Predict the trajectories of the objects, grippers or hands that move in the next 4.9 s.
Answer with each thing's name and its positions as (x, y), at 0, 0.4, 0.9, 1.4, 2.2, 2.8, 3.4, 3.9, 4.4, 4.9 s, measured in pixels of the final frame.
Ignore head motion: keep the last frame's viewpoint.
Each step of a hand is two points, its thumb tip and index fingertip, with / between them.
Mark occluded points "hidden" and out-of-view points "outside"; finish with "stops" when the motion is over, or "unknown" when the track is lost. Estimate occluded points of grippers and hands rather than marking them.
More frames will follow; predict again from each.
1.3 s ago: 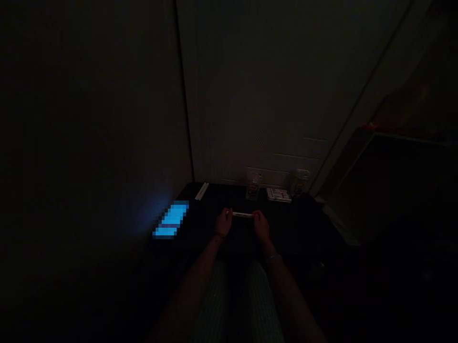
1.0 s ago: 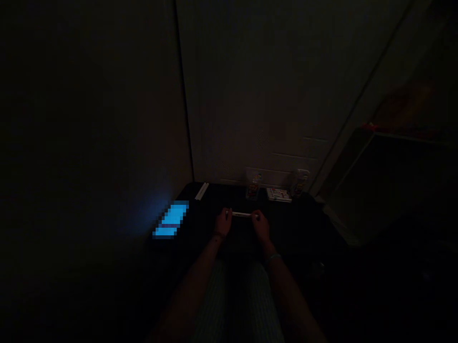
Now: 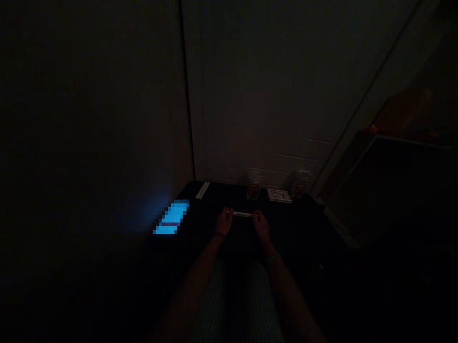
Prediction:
left hand: (232, 211)/(232, 213) (232, 211)/(232, 214) (232, 211)/(232, 214) (233, 211)/(233, 214) (233, 211)/(232, 215) (233, 211)/(232, 214) (233, 210)/(233, 215) (233, 211)/(232, 215) (233, 211)/(233, 214) (242, 219)/(244, 218)
right hand: (255, 215)/(252, 216) (255, 215)/(252, 216) (257, 215)/(252, 216) (256, 215)/(252, 216) (254, 215)/(252, 216) (254, 215)/(252, 216) (254, 215)/(252, 216) (258, 215)/(252, 216) (254, 215)/(252, 216) (264, 212)/(262, 211)

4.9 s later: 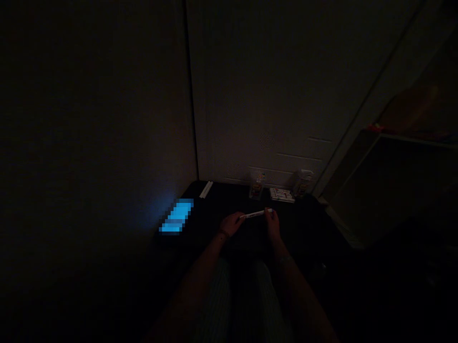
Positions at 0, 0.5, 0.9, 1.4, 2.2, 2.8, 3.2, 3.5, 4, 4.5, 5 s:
white marker pen: (254, 214) (254, 212) (251, 206) (267, 164) (258, 183) hidden hidden hidden hidden hidden hidden
white marker pen: (205, 190) (205, 190) (205, 190) (205, 190) (205, 190) (205, 190) (205, 190) (206, 187) (204, 189) (219, 195) (246, 213)
left hand: (245, 218)/(247, 217) (248, 221)/(249, 219) (249, 220)/(249, 218) (246, 218)/(246, 223) (245, 218)/(245, 222) (227, 201)/(227, 199) (209, 195)/(208, 190) (209, 196)/(208, 190) (208, 195)/(208, 196) (216, 199)/(218, 201) (240, 210)/(241, 218)
right hand: (267, 211)/(265, 209) (263, 205)/(259, 202) (253, 205)/(251, 199) (275, 157)/(278, 152) (263, 173)/(263, 172) (265, 208)/(258, 209) (263, 206)/(255, 211) (263, 205)/(254, 212) (261, 205)/(253, 213) (257, 208)/(252, 213) (261, 207)/(259, 204)

